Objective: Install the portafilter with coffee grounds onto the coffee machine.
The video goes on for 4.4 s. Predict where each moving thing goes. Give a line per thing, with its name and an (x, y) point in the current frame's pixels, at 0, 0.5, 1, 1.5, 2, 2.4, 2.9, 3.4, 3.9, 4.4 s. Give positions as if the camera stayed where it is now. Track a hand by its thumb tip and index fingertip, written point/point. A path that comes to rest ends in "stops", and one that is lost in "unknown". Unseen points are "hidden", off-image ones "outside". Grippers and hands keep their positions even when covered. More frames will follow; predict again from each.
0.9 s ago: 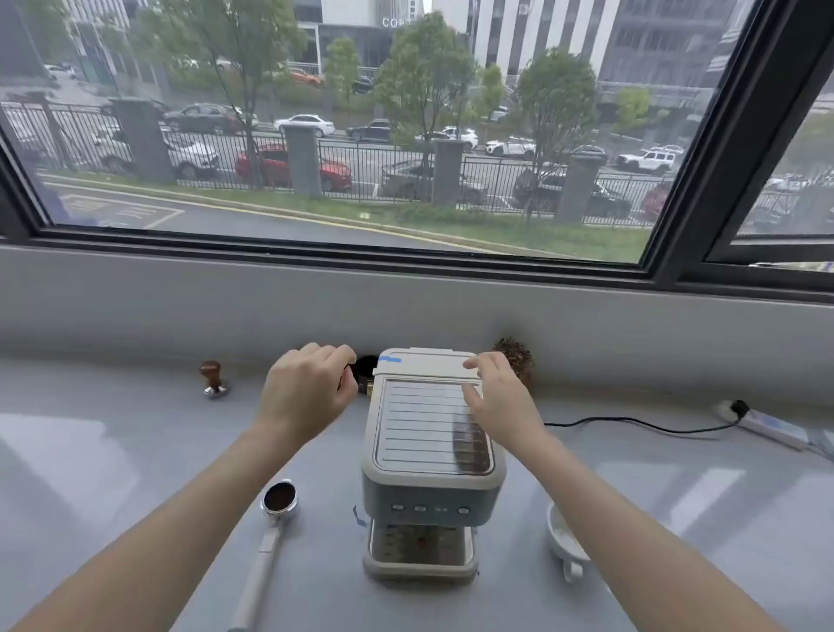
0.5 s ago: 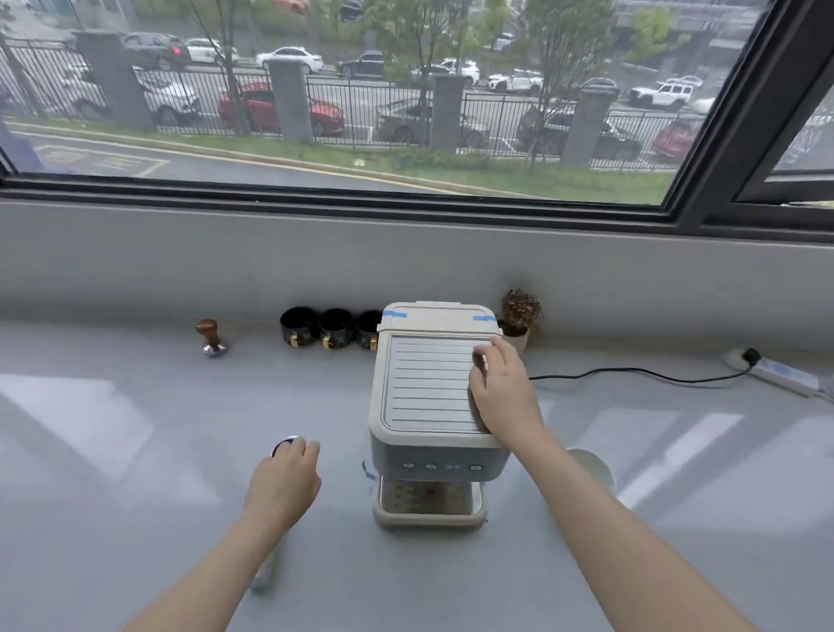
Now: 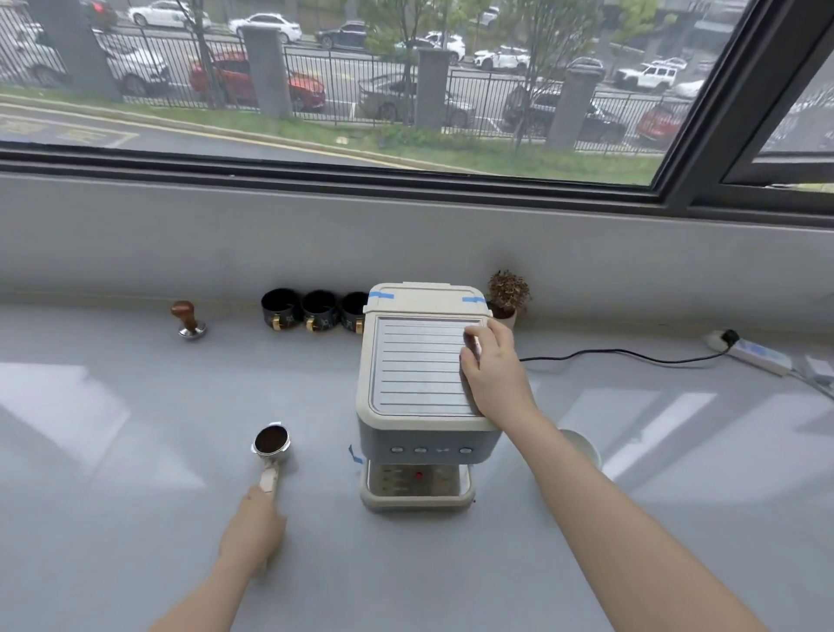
portafilter with cream handle: (267, 485) (264, 501) (375, 510) (386, 483) (366, 470) (361, 463) (403, 485) (422, 489) (423, 489) (424, 505)
left hand: (269, 515)/(260, 504) (263, 529)/(261, 536) (353, 553)/(358, 547) (372, 507)/(373, 506) (356, 490)/(359, 490) (354, 483)/(361, 483) (407, 515)/(406, 511) (441, 522)/(431, 541) (440, 516)/(437, 541) (346, 428)/(345, 407)
right hand: (468, 346)/(465, 330) (456, 349)/(457, 327) (450, 352)/(458, 325) (451, 352)/(459, 327) (452, 352)/(459, 326) (452, 351)/(459, 325) (455, 348)/(458, 327) (462, 346)/(466, 321) (465, 346)/(467, 320) (469, 346)/(471, 322)

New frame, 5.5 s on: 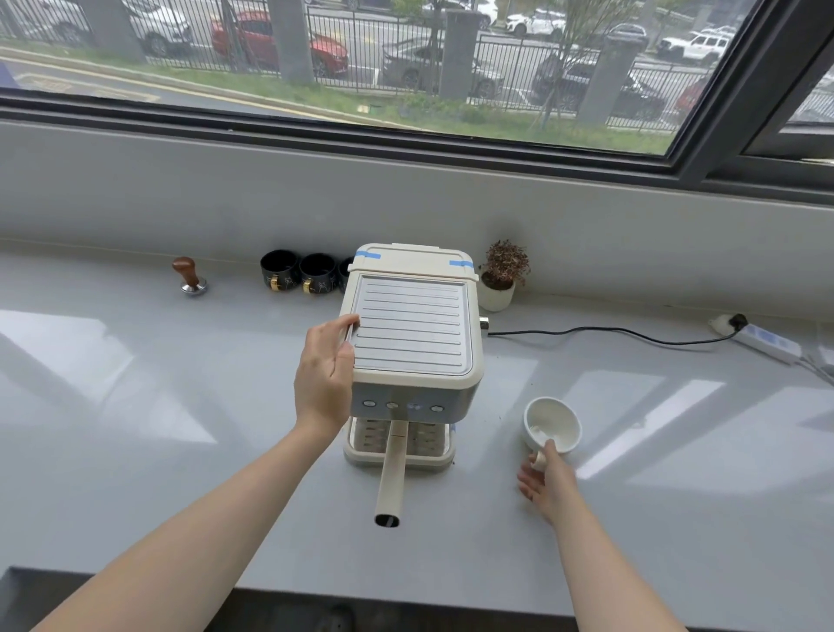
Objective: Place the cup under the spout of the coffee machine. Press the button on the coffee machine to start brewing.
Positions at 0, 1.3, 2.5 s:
white cup: (551, 426) (392, 430) (389, 434)
left hand: (343, 343)/(357, 315) (340, 343)/(355, 315) (366, 416)/(348, 337)
right hand: (543, 443)/(528, 461) (418, 432)/(419, 450) (409, 406)/(450, 361)

